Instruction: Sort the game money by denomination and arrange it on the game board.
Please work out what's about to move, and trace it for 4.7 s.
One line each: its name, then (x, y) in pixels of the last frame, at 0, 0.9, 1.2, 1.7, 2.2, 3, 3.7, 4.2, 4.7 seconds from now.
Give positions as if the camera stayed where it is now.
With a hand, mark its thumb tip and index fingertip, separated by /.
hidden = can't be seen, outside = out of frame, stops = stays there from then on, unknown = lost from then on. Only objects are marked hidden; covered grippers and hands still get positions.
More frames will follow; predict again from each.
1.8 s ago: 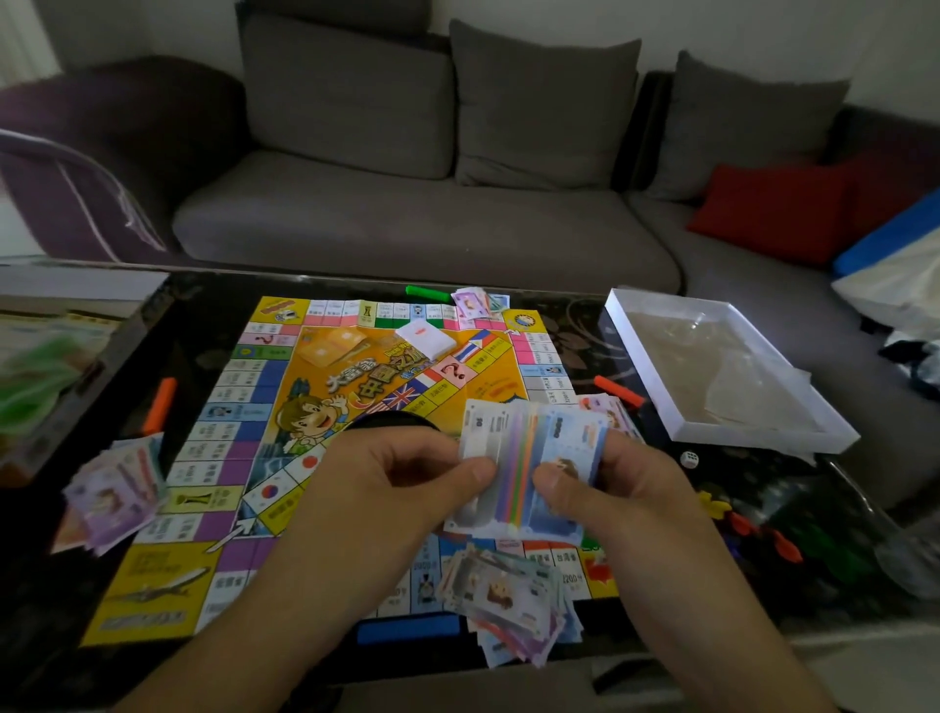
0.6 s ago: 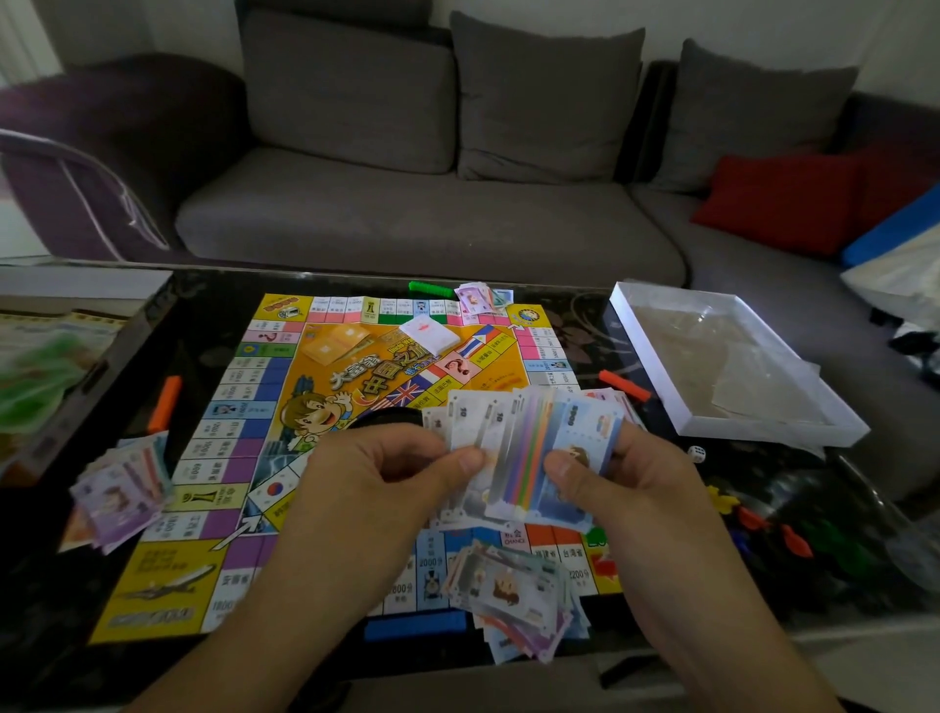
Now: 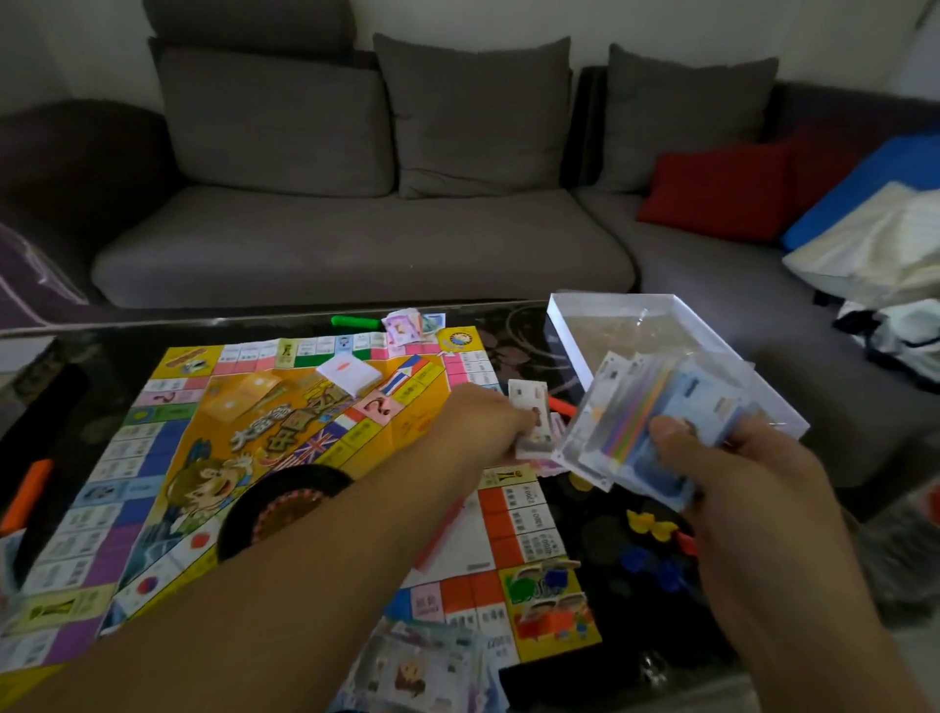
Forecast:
stack of colourful game money: (655, 426) (545, 460) (482, 475) (449, 482) (489, 469) (544, 417) (438, 445) (301, 526) (309, 529)
grey-white game banknote: (530, 415) hidden hidden hidden hidden hidden hidden (544, 436) (544, 436)
grey-white game banknote: hidden (467, 462) (401, 472) (412, 462) (382, 455) (407, 317) (415, 325) stops
grey-white game banknote: hidden hidden hidden hidden hidden hidden (407, 437) (308, 496) (299, 509)
left hand: (538, 420)/(524, 428) (445, 465)/(455, 481) (377, 476)/(352, 415) (380, 498)/(387, 521) (359, 462)/(360, 485) (405, 311)/(410, 307) (374, 417)/(411, 455) (225, 527)/(198, 579) (214, 531)/(217, 562)
right hand: (647, 423)/(654, 401) (542, 456)/(528, 431) (483, 477)/(465, 448) (447, 482)/(434, 455) (483, 468)/(466, 449) (524, 437)/(540, 407) (442, 438)/(432, 420) (322, 517)/(308, 491) (330, 517)/(322, 491)

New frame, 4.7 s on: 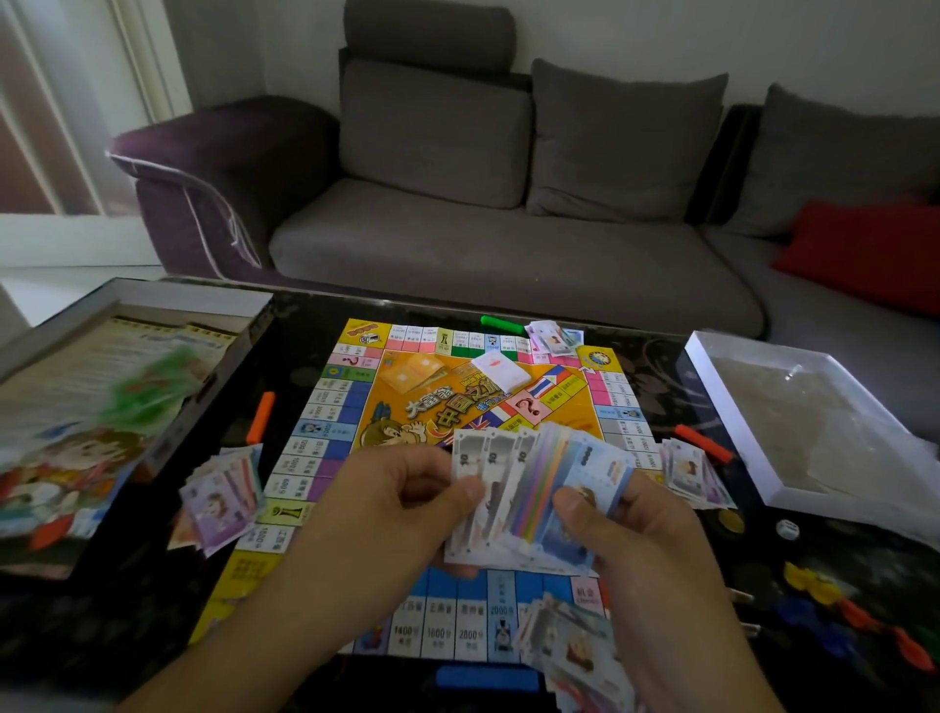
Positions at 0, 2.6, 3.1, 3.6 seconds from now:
grey-white game banknote: (468, 482) (216, 500) stops

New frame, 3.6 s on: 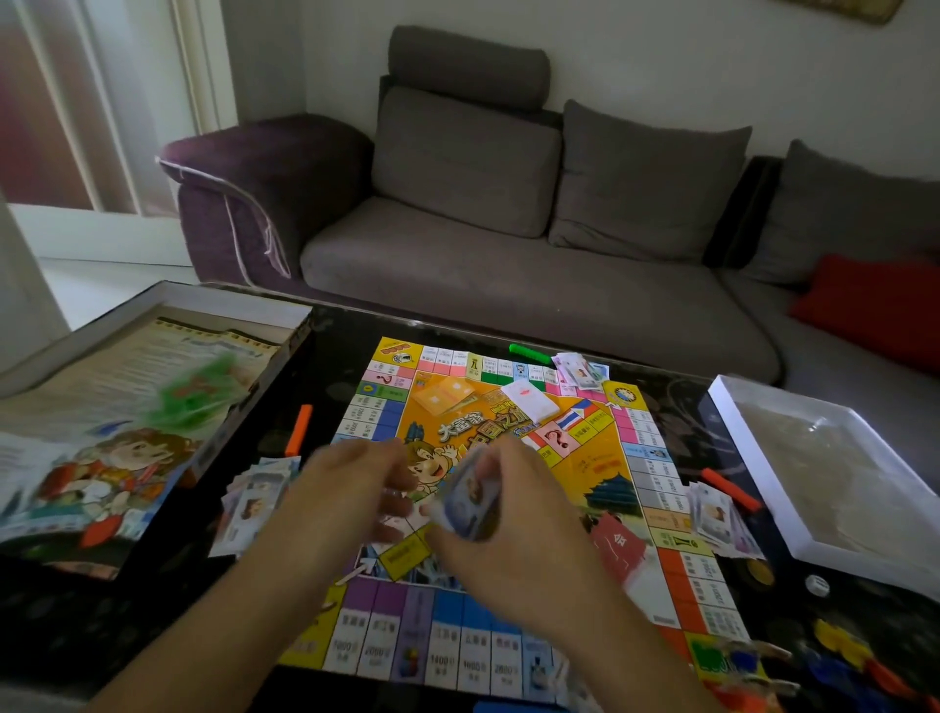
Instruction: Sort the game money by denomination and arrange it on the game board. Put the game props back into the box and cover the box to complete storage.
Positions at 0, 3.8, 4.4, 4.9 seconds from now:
bunch of coloured plastic game pieces: (859, 669) hidden outside outside

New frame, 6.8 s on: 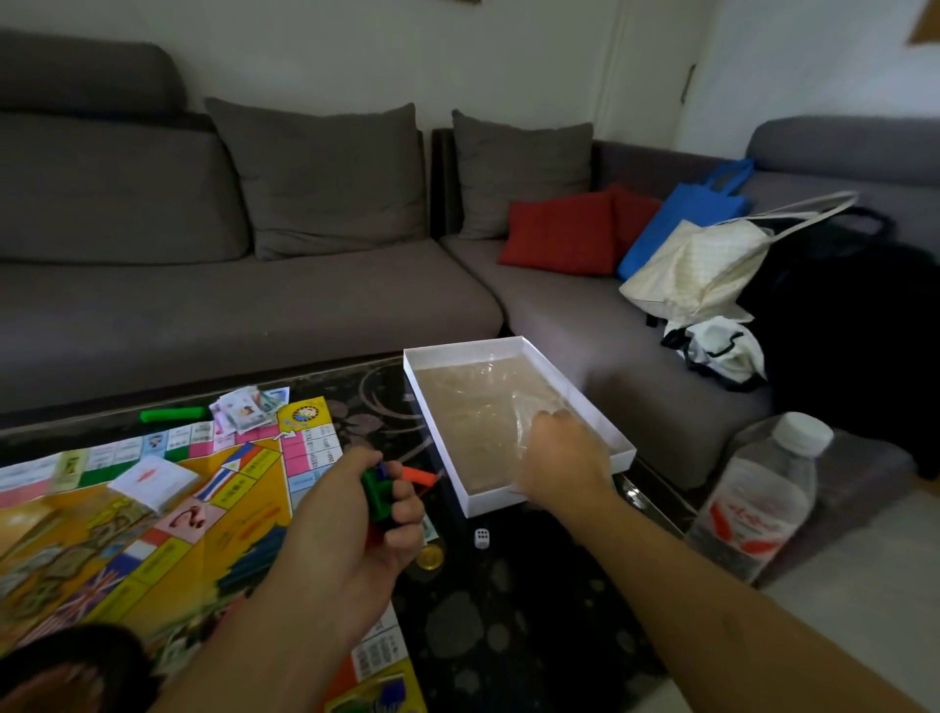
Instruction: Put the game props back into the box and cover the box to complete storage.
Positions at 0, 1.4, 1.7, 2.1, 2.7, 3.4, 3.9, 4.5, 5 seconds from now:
bunch of coloured plastic game pieces: (379, 494) (561, 431) (560, 423) stops
empty clear plastic bag: (540, 422) (569, 554) (572, 571) (589, 580) stops
small white die: (482, 538) (482, 538) (482, 538) hidden hidden hidden (563, 403) (558, 430) (558, 430)
left hand: (394, 443)/(407, 478) (549, 369)/(570, 378) (533, 365)/(555, 377) (412, 434)/(418, 445) (382, 523)/(394, 534) (437, 504)/(454, 513) (477, 479)/(495, 476) (334, 513)/(356, 528) outside
right hand: (524, 457)/(538, 435) (550, 515)/(559, 520) (574, 524)/(568, 532) (474, 547)/(465, 519) (418, 559)/(431, 533) (498, 474)/(502, 478) (577, 409)/(566, 410) (430, 529)/(405, 560) outside

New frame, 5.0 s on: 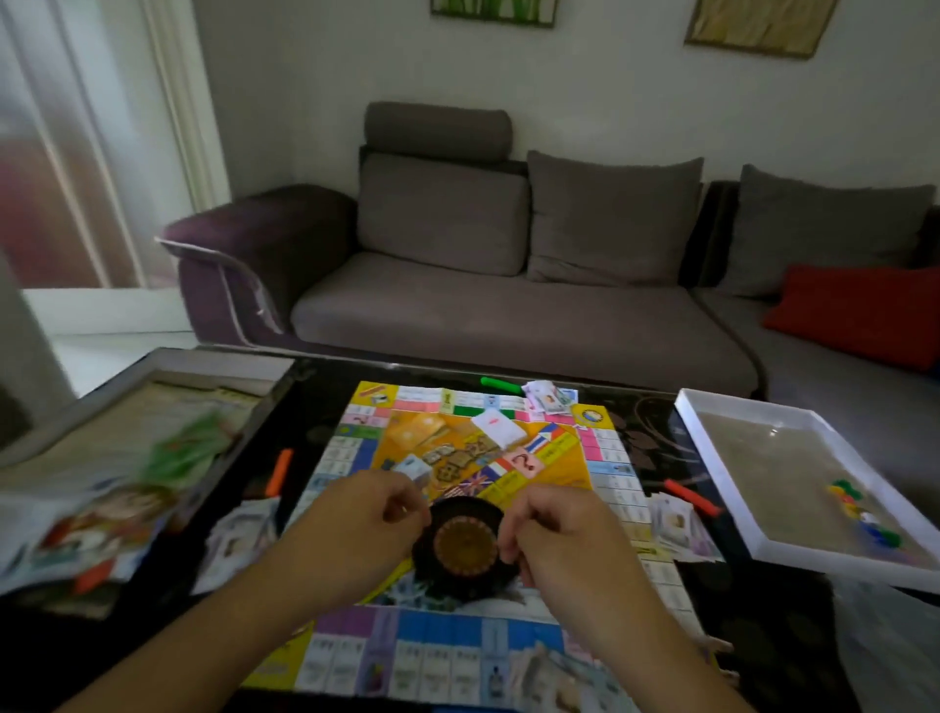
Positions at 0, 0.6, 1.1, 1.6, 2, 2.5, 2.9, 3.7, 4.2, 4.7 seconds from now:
clear bag of green and red houses: (186, 448) (170, 433) (199, 372) (581, 475) (734, 462) (825, 448) (805, 401) (756, 489) hidden hidden
left hand: (426, 508)/(435, 529) (180, 460)/(173, 426) (175, 357)/(181, 381) (503, 418)/(529, 433) (670, 428)/(675, 440) (758, 450)/(763, 452) (763, 556)/(760, 545) (740, 544)/(766, 546) (657, 452)/(675, 461) (221, 501)/(223, 477)
right hand: (531, 530)/(503, 552) (425, 586)/(379, 607) (459, 571)/(418, 582) (616, 481)/(605, 473) (700, 540)/(729, 439) (824, 467)/(826, 449) (810, 419)/(817, 400) (747, 486)/(738, 472) (734, 457)/(721, 469) (462, 506)/(442, 524)

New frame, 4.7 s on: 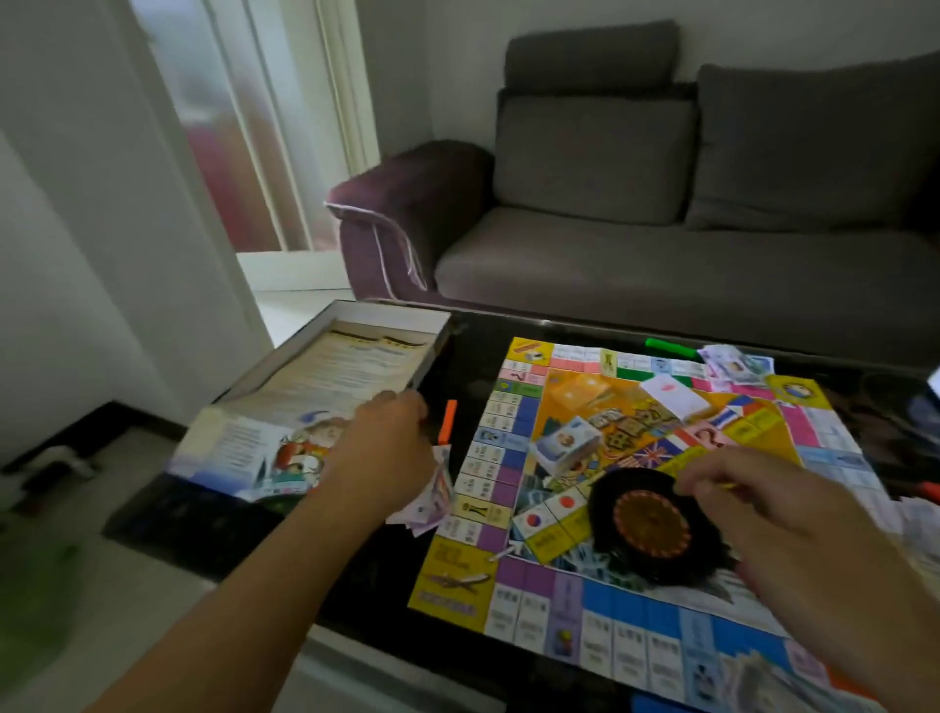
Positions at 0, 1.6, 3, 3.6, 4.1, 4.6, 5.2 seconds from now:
illustrated instruction sheet: (305, 415) (760, 441) (785, 422) (935, 480) outside outside outside
left hand: (419, 441)/(417, 418) (629, 359)/(591, 330) (627, 392)/(645, 384) (718, 429)/(726, 426) (901, 475)/(930, 470) (855, 481)/(930, 485) (529, 439)/(533, 433)
right hand: (693, 479)/(671, 497) (824, 416)/(772, 370) (756, 452)/(761, 400) (786, 464)/(834, 397) outside outside outside

